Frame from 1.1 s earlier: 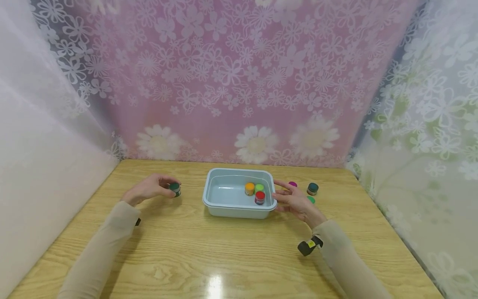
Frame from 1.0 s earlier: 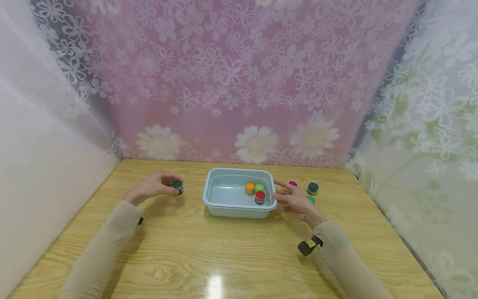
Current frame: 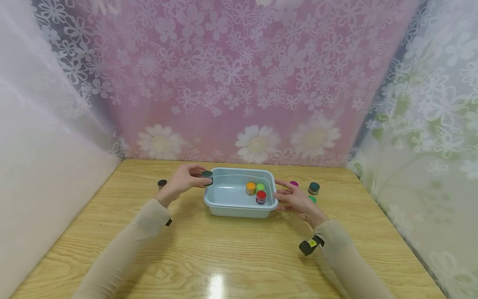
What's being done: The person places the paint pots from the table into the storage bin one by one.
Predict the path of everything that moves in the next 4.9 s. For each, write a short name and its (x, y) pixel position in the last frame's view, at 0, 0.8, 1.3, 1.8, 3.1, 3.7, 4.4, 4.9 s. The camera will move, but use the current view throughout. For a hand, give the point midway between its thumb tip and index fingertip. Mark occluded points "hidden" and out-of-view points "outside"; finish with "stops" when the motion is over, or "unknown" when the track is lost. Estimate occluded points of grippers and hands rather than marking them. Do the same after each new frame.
dark green paint pot: (208, 177) (233, 183) (244, 191) (248, 195) stops
left hand: (215, 175) (241, 183) (252, 190) (254, 194) (253, 194) (253, 192) (249, 179) (235, 174)

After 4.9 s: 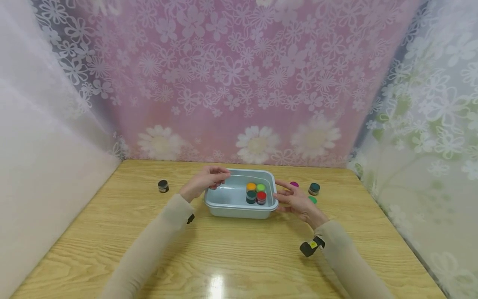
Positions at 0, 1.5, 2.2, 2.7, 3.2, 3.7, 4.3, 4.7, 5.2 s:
black paint pot: (163, 186) (163, 186) (163, 186) (163, 186) (168, 184) (175, 177) (192, 172) (204, 170) (222, 173)
left hand: (235, 175) (182, 176) (171, 181) (172, 185) (176, 183) (183, 175) (199, 169) (212, 168) (230, 172)

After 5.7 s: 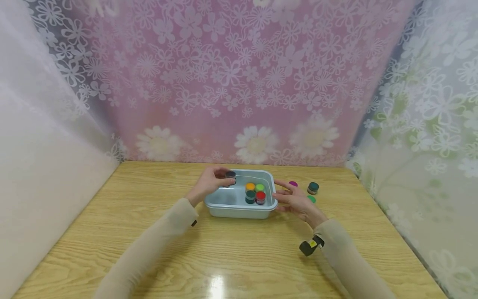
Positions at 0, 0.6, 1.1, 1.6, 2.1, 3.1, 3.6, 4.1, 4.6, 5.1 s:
black paint pot: (231, 177) (238, 182) (237, 185) (236, 188) (238, 188) stops
left hand: (239, 177) (247, 181) (245, 185) (244, 188) (245, 188) (244, 183) (245, 175) (233, 168) (219, 174) (216, 181)
right hand: (278, 187) (278, 187) (278, 187) (278, 187) (278, 187) (278, 187) (278, 187) (283, 187) (299, 181) (304, 192)

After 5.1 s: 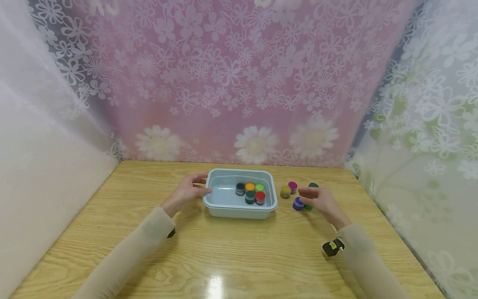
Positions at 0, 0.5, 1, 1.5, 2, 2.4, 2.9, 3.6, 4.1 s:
blue paint pot: (298, 203) (296, 205) (293, 207) (289, 206) (283, 195) (281, 182) (265, 182) (245, 186) (239, 189)
right hand: (303, 193) (299, 196) (294, 203) (291, 203) (286, 192) (283, 179) (266, 180) (247, 183) (241, 187)

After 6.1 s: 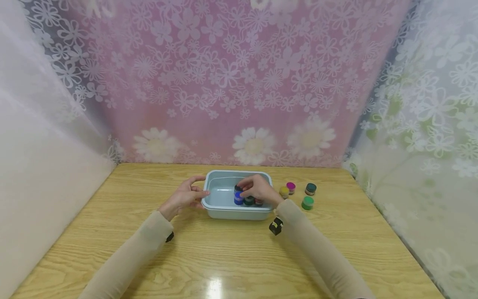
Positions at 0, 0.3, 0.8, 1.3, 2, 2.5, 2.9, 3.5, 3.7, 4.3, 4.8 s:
green paint pot: (308, 203) (308, 203) (308, 203) (308, 203) (308, 203) (307, 203) (306, 203) (300, 201) (295, 200) (283, 192) (269, 187)
right hand: (244, 190) (247, 185) (264, 179) (284, 181) (306, 188) (310, 198) (310, 199) (303, 197) (299, 196) (287, 189) (273, 181)

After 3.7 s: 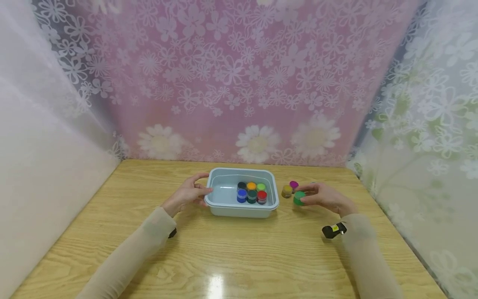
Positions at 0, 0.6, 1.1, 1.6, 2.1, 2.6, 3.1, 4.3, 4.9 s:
green paint pot: (299, 199) (287, 191) (272, 185) (253, 178) (237, 172) (230, 173) (232, 182) (232, 188) (232, 189)
right hand: (302, 195) (290, 188) (277, 179) (257, 174) (240, 168) (233, 171) (234, 179) (235, 184) (236, 181)

